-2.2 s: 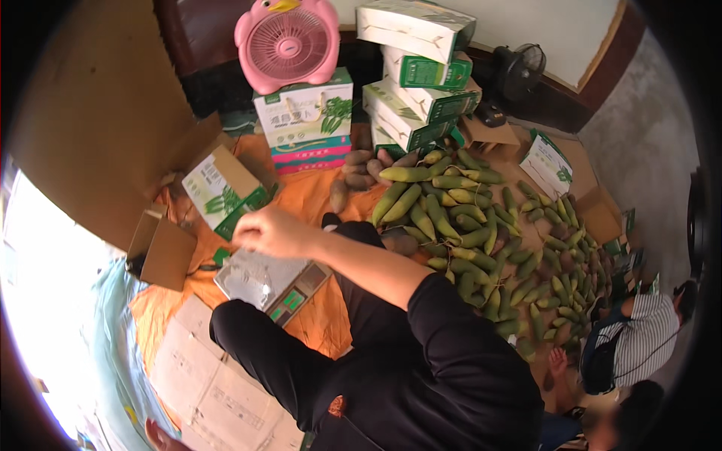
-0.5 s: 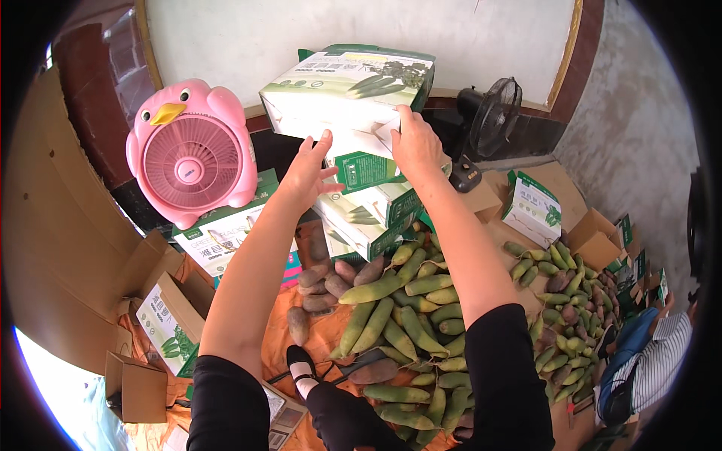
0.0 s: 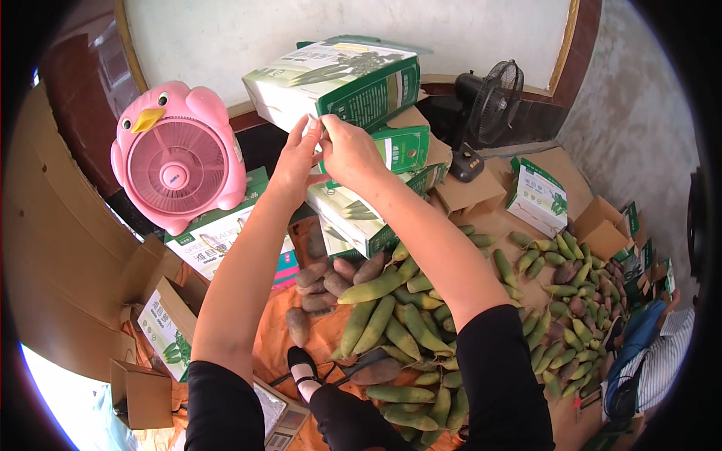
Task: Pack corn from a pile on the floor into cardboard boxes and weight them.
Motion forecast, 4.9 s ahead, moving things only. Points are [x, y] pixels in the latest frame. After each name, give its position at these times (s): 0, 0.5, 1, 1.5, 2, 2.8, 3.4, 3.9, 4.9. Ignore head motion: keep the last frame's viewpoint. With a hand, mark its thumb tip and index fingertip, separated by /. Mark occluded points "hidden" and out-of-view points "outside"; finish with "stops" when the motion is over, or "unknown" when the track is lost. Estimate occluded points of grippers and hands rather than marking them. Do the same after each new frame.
large white and green cardboard box with yellow handles: [333, 88] [336, 91] [352, 87] [238, 188] [162, 443] [196, 425] [205, 443] [198, 431] [211, 434]
left hand: [319, 118]/[311, 118] [329, 136]/[308, 91] [317, 159]/[307, 114] [270, 372]/[234, 341] outside/[206, 442] outside outside outside outside
right hand: [327, 139]/[325, 128] [411, 82]/[434, 81] [423, 66]/[432, 72] [391, 380]/[395, 355] outside [260, 402]/[257, 405] [246, 416]/[240, 408] [248, 434]/[239, 428] [390, 373]/[394, 365]

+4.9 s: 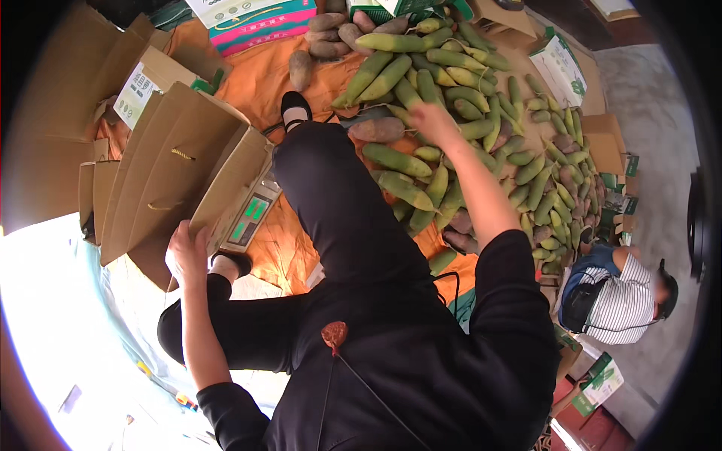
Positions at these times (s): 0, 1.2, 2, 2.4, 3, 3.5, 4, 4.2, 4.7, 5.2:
green radish: [406, 189] [193, 136] hidden hidden hidden [214, 196] stops
green radish with a pale tapered tip: [430, 197] [430, 197] [430, 197] [430, 197] [434, 193] [356, 107] [160, 191] [200, 190] [210, 172] [210, 172]
left hand: [202, 230]/[190, 223] [206, 225]/[196, 228] [199, 228]/[189, 224] [200, 225]/[189, 224] [206, 228]/[197, 230] [213, 228]/[204, 229] [208, 225]/[199, 227] [204, 229]/[196, 224] [200, 225]/[191, 224] [202, 233]/[192, 229]
right hand: [408, 120]/[411, 115] [234, 130]/[211, 93] [178, 179]/[163, 164] [445, 149]/[444, 149] [422, 201]/[431, 207] [371, 146]/[374, 115] [197, 164]/[189, 152] [216, 168]/[214, 160] [231, 108]/[223, 88] [406, 160]/[406, 151]

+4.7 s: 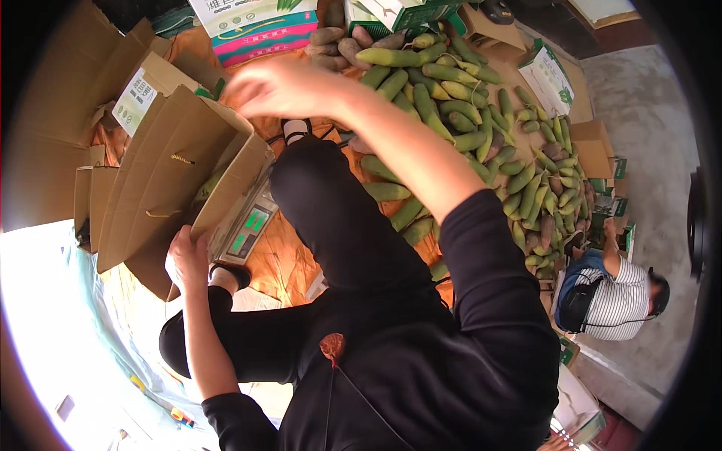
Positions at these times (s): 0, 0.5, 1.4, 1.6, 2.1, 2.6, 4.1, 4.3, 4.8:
large white and green cardboard box with yellow handles: [183, 192] [181, 195] [187, 189] [179, 210] [181, 204] [184, 196] [188, 186] [183, 195] [183, 197]
thick green radish: [381, 169] [384, 170] hidden hidden [173, 163] [191, 218] [199, 211] stops
left hand: [201, 236]/[191, 235] [202, 244]/[192, 240] [219, 232]/[211, 235] [213, 246]/[204, 249] [217, 235]/[206, 237] [213, 234]/[203, 231] stops
right hand: [241, 114]/[232, 94] [401, 171]/[400, 163] [422, 161]/[422, 147] [384, 169]/[379, 151] [217, 160]/[188, 127] [175, 228]/[162, 214] [377, 192]/[375, 188] [379, 178]/[374, 166] [403, 62]/[419, 31]

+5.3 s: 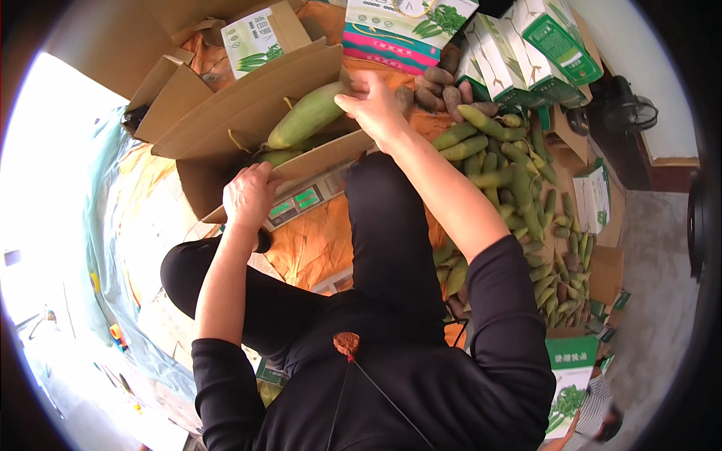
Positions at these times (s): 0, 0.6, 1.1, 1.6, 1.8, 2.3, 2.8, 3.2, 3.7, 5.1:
light green radish: hidden [482, 204] [475, 211] [478, 210] [470, 184] [359, 43] [302, 144] stops
green radish with a long thin root: hidden [490, 244] [490, 244] [490, 244] [490, 244] [490, 244] [490, 244] [490, 244] [490, 244] [487, 124]
left hand: [276, 184]/[266, 178] [266, 183]/[257, 176] [263, 186]/[255, 178] [272, 189]/[263, 185] [270, 189]/[261, 185] [273, 187]/[265, 181] [269, 182]/[260, 177] [266, 182]/[255, 177] [249, 197]/[238, 185] [266, 191]/[257, 187]
right hand: [334, 95]/[347, 77] [442, 204]/[445, 199] [467, 218]/[474, 216] [464, 211]/[478, 214] [455, 201]/[469, 197] [370, 100]/[372, 50] [330, 116]/[323, 83] [449, 173]/[455, 163] [453, 216]/[456, 214] [506, 137]/[523, 124]

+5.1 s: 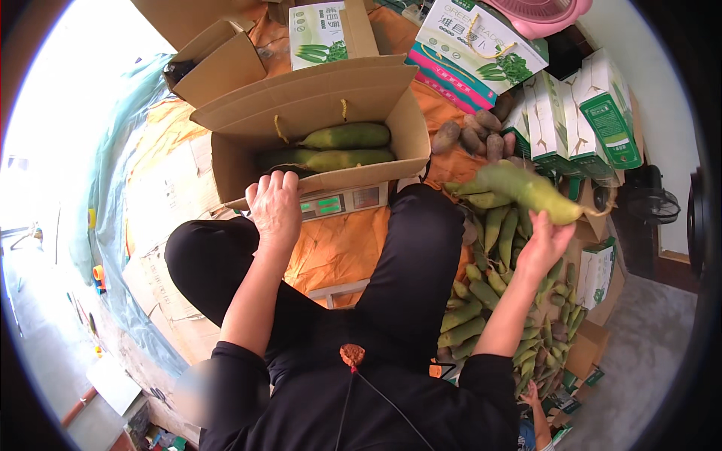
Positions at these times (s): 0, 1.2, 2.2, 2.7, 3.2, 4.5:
green radish with a long thin root: [530, 192] [296, 145] stops
long green radish: hidden hidden [423, 270] hidden hidden [300, 166]
left hand: [299, 191]/[292, 185] [289, 186]/[282, 176] [288, 186]/[279, 175] [303, 188]/[296, 180] [276, 199]/[274, 186] [277, 199]/[279, 182]
right hand: [545, 211]/[563, 202] [491, 191]/[485, 180] [430, 274]/[443, 268] [423, 271]/[421, 269] [436, 276]/[438, 273] [359, 112]/[367, 83]

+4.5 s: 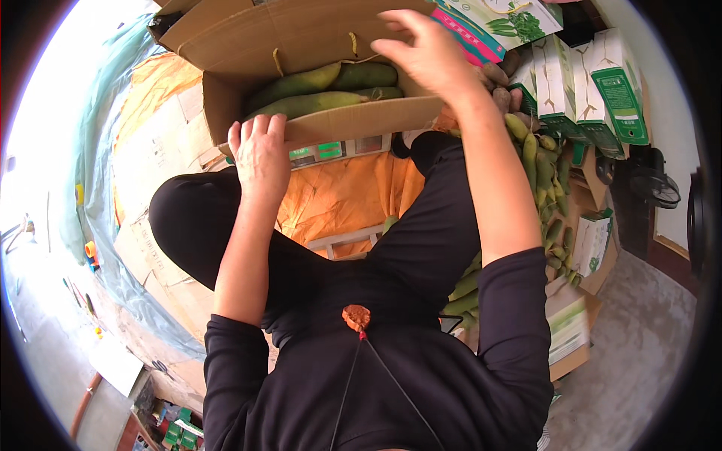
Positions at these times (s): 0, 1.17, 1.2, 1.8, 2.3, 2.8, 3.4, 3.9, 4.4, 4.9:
large white and green cardboard box with yellow handles: [314, 77] [319, 87] [317, 87] [322, 84] [322, 73] [252, 56] [147, 268] [234, 327] stops
left hand: [279, 138]/[282, 119] [299, 123]/[290, 97] [298, 123]/[289, 98] [211, 101]/[181, 96] [222, 102]/[217, 118] [161, 117]/[171, 116] [136, 321]/[138, 319] [147, 306]/[148, 304] [104, 259]/[106, 253] [148, 146]/[158, 135]
right hand: [377, 44]/[386, 16] [448, 57]/[453, 48] [447, 57]/[452, 49] [426, 75]/[443, 79] [429, 69]/[437, 71] [377, 25]/[388, 29] [187, 214]/[190, 209] [196, 269]/[201, 263] [471, 63]/[463, 64] [583, 220]/[585, 224]

